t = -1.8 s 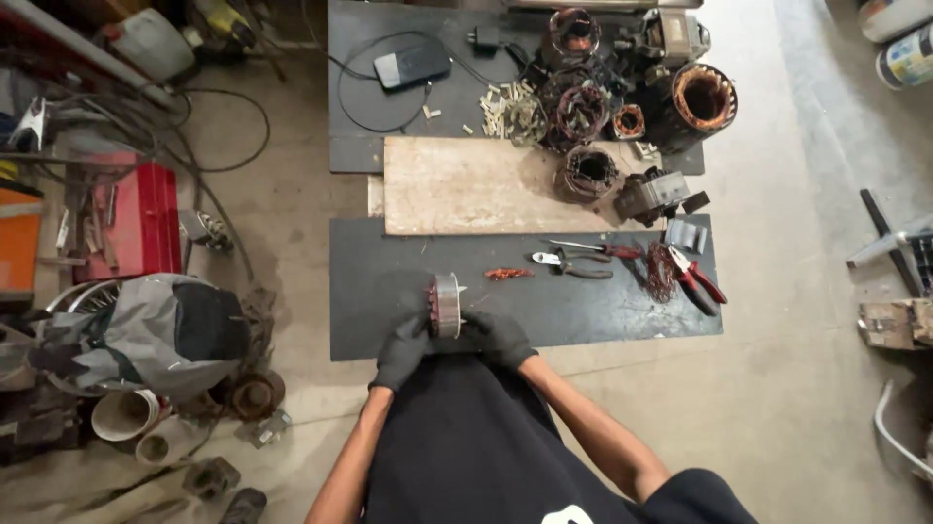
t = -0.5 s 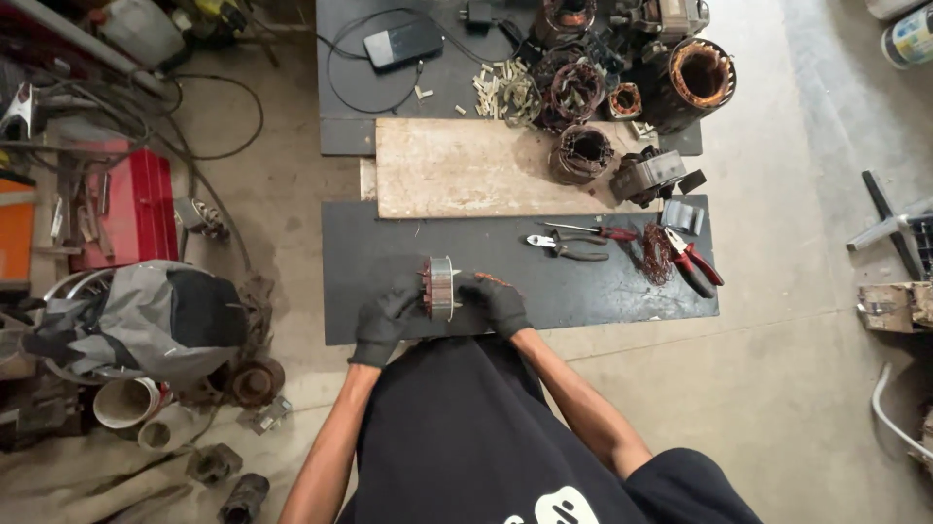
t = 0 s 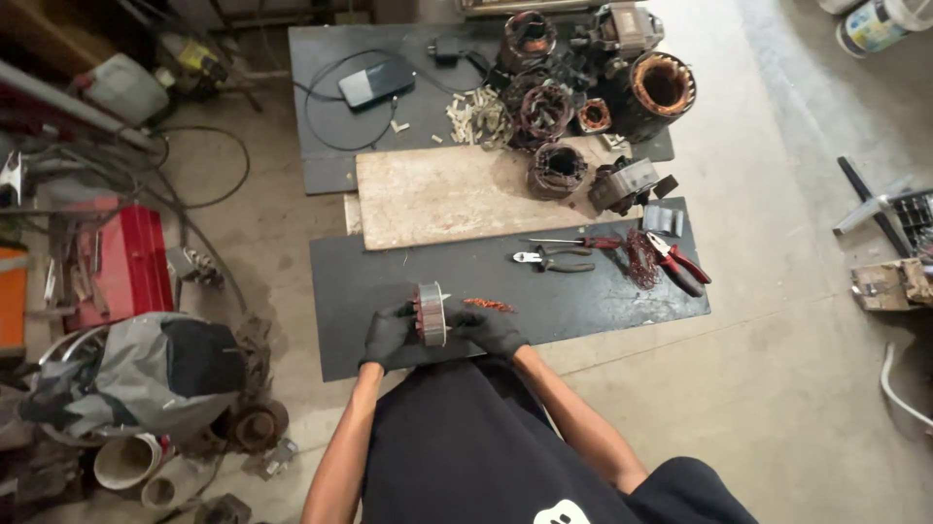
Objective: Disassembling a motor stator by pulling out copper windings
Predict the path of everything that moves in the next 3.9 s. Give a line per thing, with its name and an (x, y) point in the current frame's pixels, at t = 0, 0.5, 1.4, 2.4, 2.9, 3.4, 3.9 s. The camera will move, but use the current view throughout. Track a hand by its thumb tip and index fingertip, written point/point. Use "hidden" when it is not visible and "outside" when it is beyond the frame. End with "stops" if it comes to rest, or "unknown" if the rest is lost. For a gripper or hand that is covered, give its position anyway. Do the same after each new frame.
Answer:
left hand: (418, 307)/(421, 300) (422, 336)/(418, 330) (423, 316)/(423, 305) (417, 339)/(409, 326) (423, 323)/(418, 312) (427, 319)/(423, 312) (409, 332)/(406, 325)
right hand: (450, 331)/(450, 322) (432, 319)/(435, 313) (450, 334)/(448, 320) (432, 320)/(435, 308) (445, 333)/(447, 320) (454, 334)/(451, 322) (455, 321)/(457, 310)

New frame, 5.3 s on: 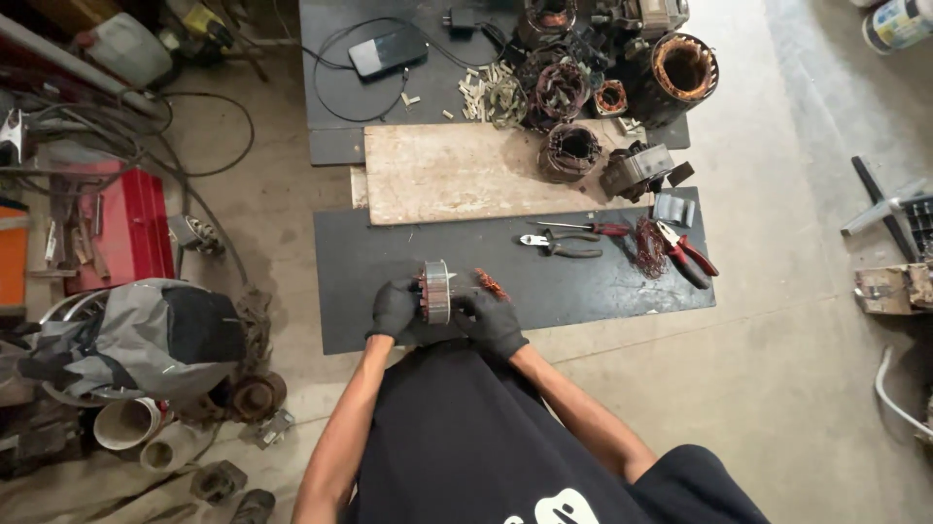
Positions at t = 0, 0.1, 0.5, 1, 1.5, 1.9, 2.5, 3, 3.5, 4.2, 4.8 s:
left hand: (429, 293)/(430, 283) (433, 295)/(434, 285) (411, 310)/(411, 295) (405, 296)/(404, 286) (415, 302)/(409, 283) (409, 290)/(415, 277) (417, 299)/(419, 290) (413, 320)/(410, 303) (423, 294)/(424, 285) (416, 310)/(413, 303) (416, 297)/(420, 285)

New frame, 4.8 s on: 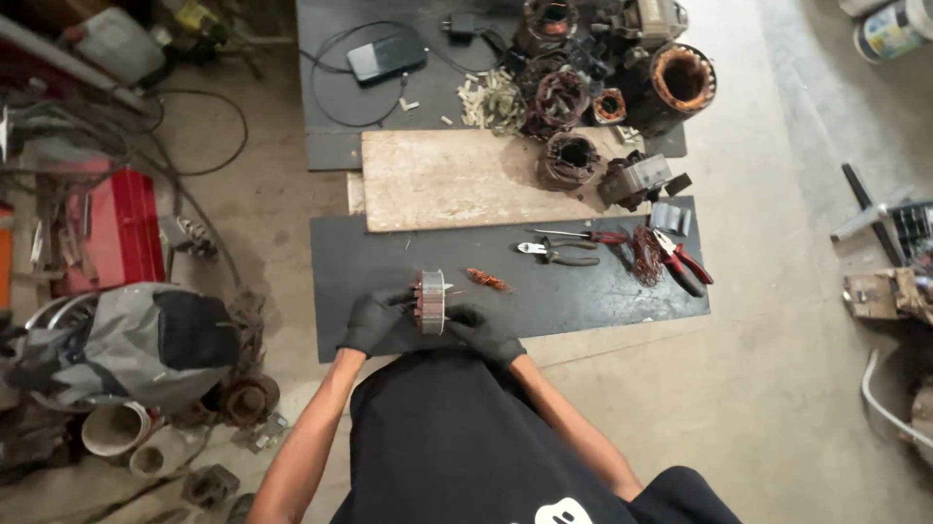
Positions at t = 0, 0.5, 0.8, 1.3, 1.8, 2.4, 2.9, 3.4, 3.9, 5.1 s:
left hand: (415, 304)/(419, 293) (420, 312)/(422, 308) (418, 310)/(420, 303) (417, 325)/(418, 312) (407, 312)/(412, 293) (400, 310)/(389, 299) (409, 342)/(415, 324) (403, 321)/(402, 297) (429, 307)/(419, 275) (405, 326)/(403, 310)
right hand: (447, 323)/(444, 312) (447, 319)/(443, 304) (449, 308)/(458, 298) (434, 312)/(435, 305) (450, 319)/(443, 308) (443, 318)/(440, 310) (441, 319)/(441, 307) (437, 329)/(438, 311) stops

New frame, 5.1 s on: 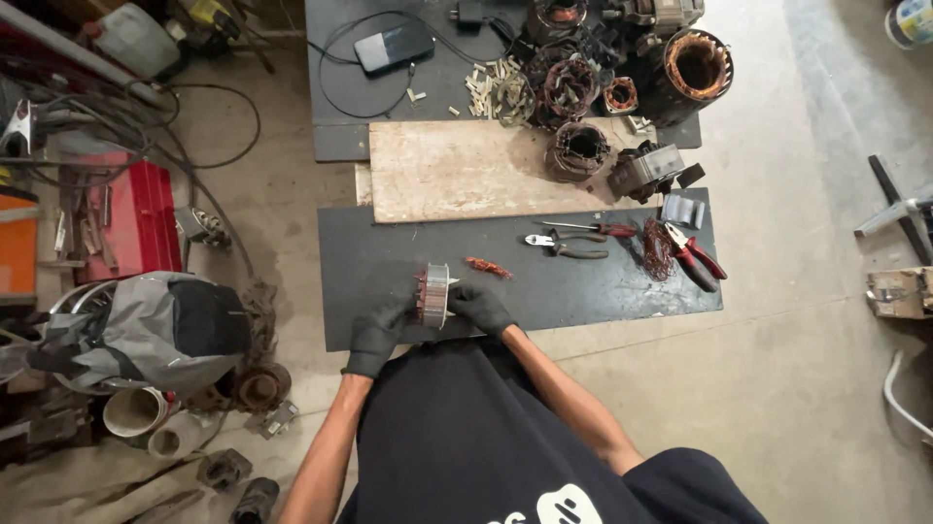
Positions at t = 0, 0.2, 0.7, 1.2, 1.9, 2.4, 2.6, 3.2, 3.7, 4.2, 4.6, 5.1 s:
left hand: (410, 315)/(409, 300) (402, 303)/(400, 288) (407, 305)/(409, 285) (417, 303)/(419, 294) (415, 298)/(418, 291) (410, 316)/(403, 302) (398, 306)/(395, 295) (413, 319)/(410, 300) (417, 301)/(419, 289) (421, 300)/(426, 290) stops
right hand: (441, 304)/(438, 299) (449, 305)/(445, 300) (430, 323)/(432, 305) (450, 313)/(452, 307) (464, 296)/(461, 290) (436, 310)/(436, 302) (442, 305)/(438, 300) (439, 321)/(438, 297) (447, 315)/(446, 306) (450, 301)/(441, 297) (438, 313)/(441, 299) (436, 308)/(447, 306)

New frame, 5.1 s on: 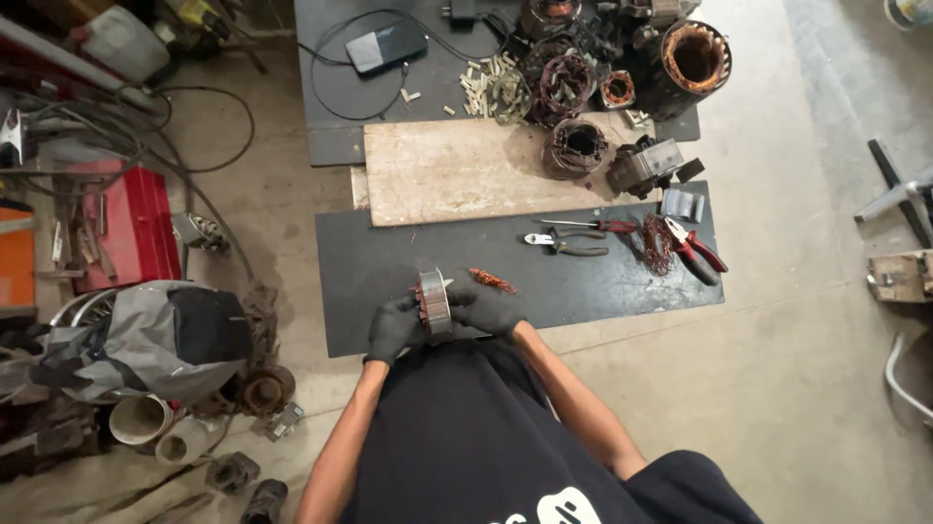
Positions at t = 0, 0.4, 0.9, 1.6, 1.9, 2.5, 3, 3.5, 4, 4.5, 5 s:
small silver motor stator: (433, 301) (432, 304) (434, 303) (432, 304) (430, 304) (432, 306) (439, 299) (441, 294) (436, 304) (463, 301) (463, 301)
bright copper wire bundle: (491, 279) (491, 279) (491, 279) (491, 279) (491, 279) (491, 279) (491, 279) (491, 279) (528, 216) outside outside
left hand: (428, 307)/(431, 300) (417, 307)/(419, 303) (421, 307)/(422, 301) (416, 305)/(417, 298) (421, 306)/(422, 298) (395, 305)/(398, 297) (449, 273)/(453, 265) (453, 265)/(456, 251) (436, 285)/(434, 258) (681, 278)/(677, 255) (763, 313)/(768, 316)
right hand: (437, 315)/(447, 312) (466, 300)/(466, 292) (439, 309)/(437, 291) (440, 299)/(448, 286) (432, 297)/(434, 282) (435, 307)/(435, 299) (522, 290)/(524, 285) (543, 285)/(551, 270) (509, 220)/(506, 207) (765, 227)/(767, 217) (806, 347)/(798, 316)

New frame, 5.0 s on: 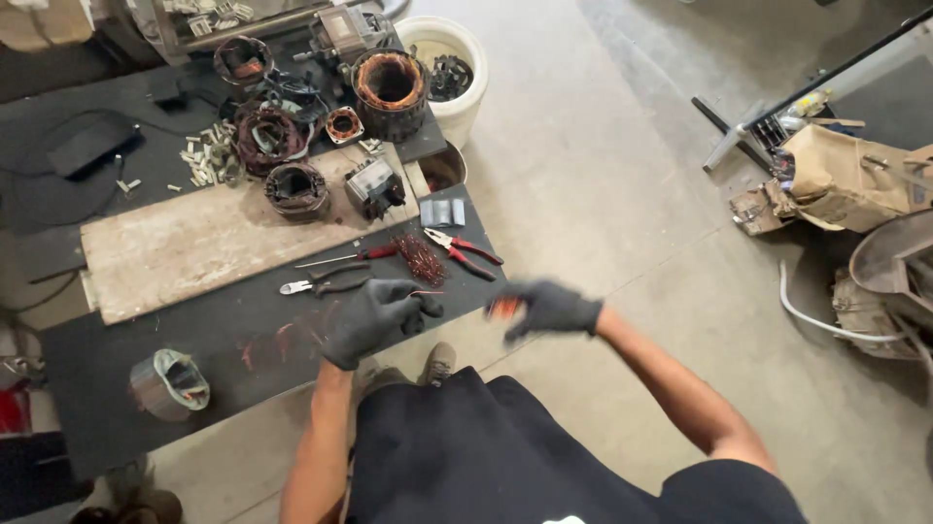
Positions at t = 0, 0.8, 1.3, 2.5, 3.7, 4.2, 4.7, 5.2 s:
bright copper wire bundle: (504, 307) (457, 230) (421, 339) (498, 369) (837, 366) (800, 346) (866, 214) outside
left hand: (432, 307)/(440, 309) (447, 338)/(457, 331) (399, 330)/(404, 339) (436, 338)/(450, 351) (707, 412)/(707, 409) (728, 327)/(714, 327) (739, 255)/(741, 262) (828, 257)/(830, 251)
right hand: (505, 325)/(497, 297) (473, 188)/(449, 197) (421, 349)/(421, 336) (473, 367)/(482, 364) (742, 359)/(736, 327) (726, 361)/(720, 358) (776, 237)/(743, 236) (804, 187)/(805, 191)

